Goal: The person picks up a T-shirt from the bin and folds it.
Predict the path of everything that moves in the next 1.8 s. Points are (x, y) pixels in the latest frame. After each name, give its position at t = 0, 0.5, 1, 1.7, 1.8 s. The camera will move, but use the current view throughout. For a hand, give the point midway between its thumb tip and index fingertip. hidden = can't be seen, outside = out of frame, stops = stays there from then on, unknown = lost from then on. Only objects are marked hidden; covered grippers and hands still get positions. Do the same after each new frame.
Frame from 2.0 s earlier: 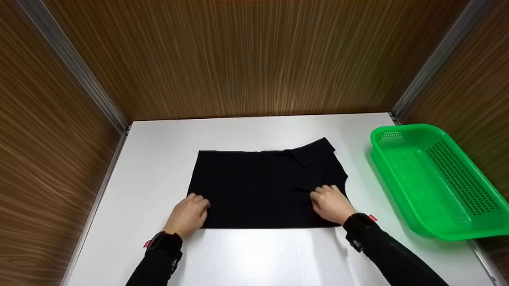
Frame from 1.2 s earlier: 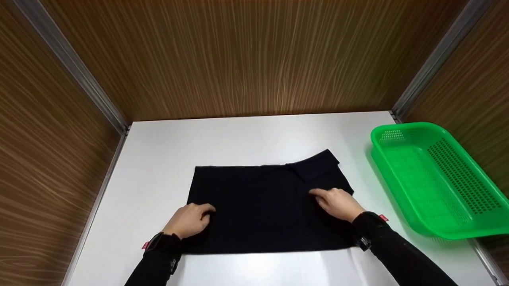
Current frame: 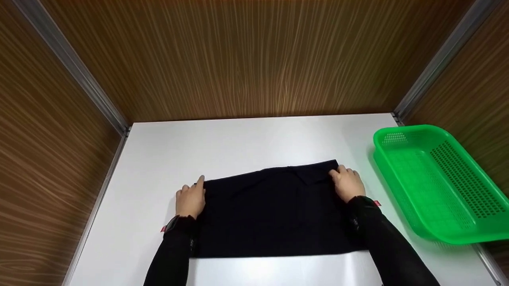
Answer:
right hand: (336, 173) (339, 170) (339, 172) (333, 159) unknown

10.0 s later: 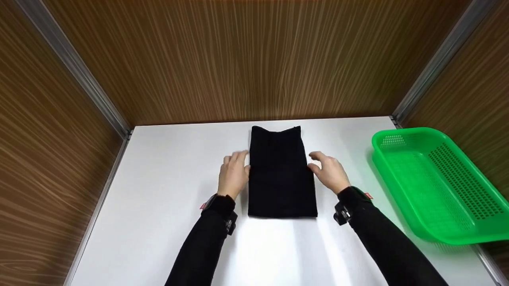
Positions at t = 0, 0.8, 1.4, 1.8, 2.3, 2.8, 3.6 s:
black T-shirt: (280, 175) (279, 174) (274, 187) (275, 214) (276, 210) (276, 211) hidden
left hand: (255, 160) (255, 208) (249, 216) (243, 210) (248, 183) (254, 187) unknown
right hand: (312, 162) (312, 208) (320, 212) (319, 207) (310, 182) (303, 185) unknown

